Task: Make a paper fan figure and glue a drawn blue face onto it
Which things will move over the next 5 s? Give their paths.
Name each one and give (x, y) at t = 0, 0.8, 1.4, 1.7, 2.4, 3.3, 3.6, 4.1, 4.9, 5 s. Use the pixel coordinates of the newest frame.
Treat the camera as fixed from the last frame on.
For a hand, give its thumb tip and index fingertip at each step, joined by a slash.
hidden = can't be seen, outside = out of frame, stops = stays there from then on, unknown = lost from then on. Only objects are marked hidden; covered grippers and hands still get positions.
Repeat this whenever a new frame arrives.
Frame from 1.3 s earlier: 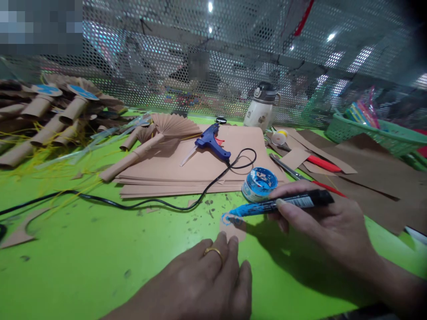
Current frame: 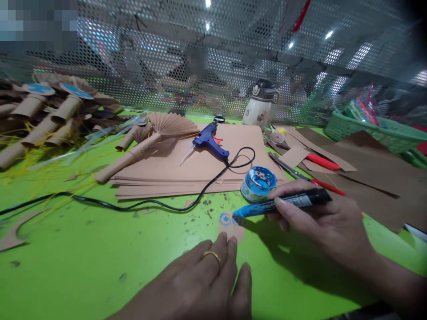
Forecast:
left hand: (234, 293)/(240, 270) (236, 288)/(239, 267) (240, 299)/(238, 278) (238, 286)/(241, 270) (241, 289)/(240, 267) stops
right hand: (276, 205)/(272, 205) (283, 200)/(282, 202) (279, 202)/(277, 205) (277, 209)/(275, 207) (276, 206)/(274, 206) (274, 204)/(270, 200) (273, 208)/(271, 208) (275, 205)/(273, 204) stops

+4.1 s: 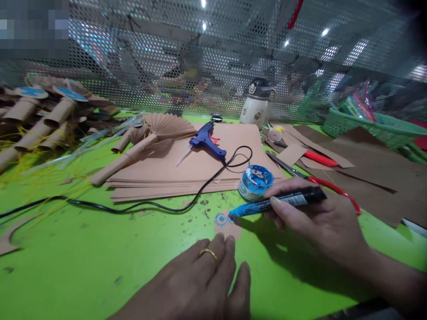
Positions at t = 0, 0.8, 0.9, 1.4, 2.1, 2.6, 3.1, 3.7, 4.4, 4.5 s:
black marker with blue paint-covered tip: (277, 203) (274, 203) (275, 202) (284, 201) (284, 172) (336, 172) (280, 206) (271, 203) stops
right hand: (271, 203)/(269, 203) (270, 205)/(267, 204) (271, 204)/(268, 203) (278, 199)/(278, 201) (276, 173)/(275, 175) (328, 163)/(331, 166) (274, 205)/(272, 204) (269, 207)/(265, 204) stops

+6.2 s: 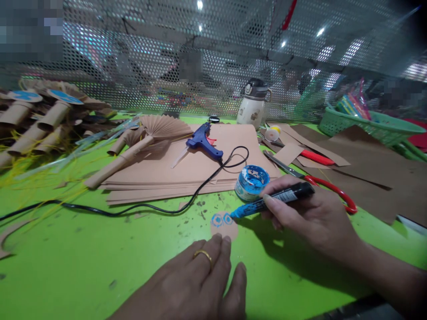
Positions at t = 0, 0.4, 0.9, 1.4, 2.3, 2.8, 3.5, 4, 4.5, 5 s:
black marker with blue paint-covered tip: (272, 202) (275, 200) (275, 202) (273, 203) (272, 202) (271, 203) (296, 163) (284, 167) (293, 198) (270, 202)
right hand: (267, 202)/(266, 206) (270, 201)/(269, 204) (270, 202)/(270, 208) (269, 204)/(267, 208) (268, 204)/(266, 208) (266, 205)/(265, 209) (293, 157)/(290, 161) (281, 161)/(281, 168) (286, 193)/(285, 196) (266, 205)/(264, 204)

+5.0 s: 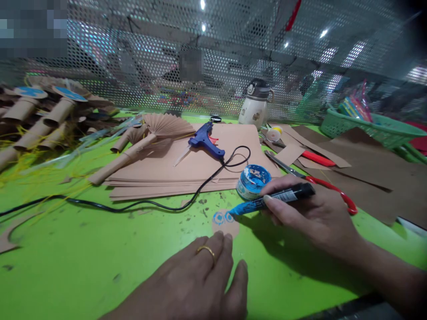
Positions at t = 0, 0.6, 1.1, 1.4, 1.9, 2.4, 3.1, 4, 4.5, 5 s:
black marker with blue paint-covered tip: (272, 200) (274, 199) (276, 199) (275, 197) (277, 195) (271, 199) (276, 201) (287, 202) (289, 203) (282, 207)
right hand: (268, 203)/(266, 202) (270, 200)/(268, 201) (270, 198)/(272, 206) (269, 196)/(270, 202) (272, 194)/(274, 205) (268, 200)/(265, 202) (273, 203)/(270, 203) (284, 201)/(280, 203) (285, 200)/(284, 204) (278, 204)/(276, 209)

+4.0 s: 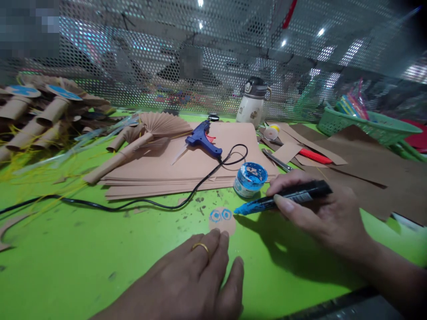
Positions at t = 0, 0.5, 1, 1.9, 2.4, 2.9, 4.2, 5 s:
black marker with blue paint-covered tip: (282, 199) (284, 200) (277, 204) (278, 198) (274, 203) (276, 202) (318, 170) (306, 157)
left hand: (231, 287)/(233, 265) (231, 289)/(233, 266) (229, 286)/(232, 264) (231, 287)/(233, 265) (232, 288)/(232, 264) (232, 285)/(233, 263) (230, 286)/(232, 265) (234, 291)/(228, 274)
right hand: (279, 198)/(275, 200) (280, 197)/(278, 200) (273, 201)/(271, 205) (274, 195)/(275, 201) (268, 204)/(267, 206) (269, 203)/(269, 204) (306, 165)/(303, 164) (305, 153)/(303, 155)

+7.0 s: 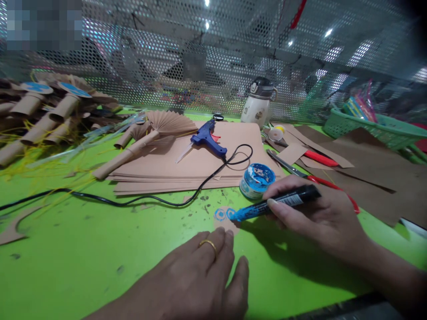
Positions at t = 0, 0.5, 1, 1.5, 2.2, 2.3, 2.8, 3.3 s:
black marker with blue paint-covered tip: (275, 204) (282, 200) (279, 200) (282, 197) (279, 202) (278, 207) (279, 202) (277, 201)
right hand: (271, 207)/(270, 205) (276, 198)/(278, 204) (273, 199)/(276, 205) (275, 196)/(277, 201) (274, 202)/(275, 206) (273, 205)/(273, 207) (273, 200)/(275, 207) (271, 202)/(270, 202)

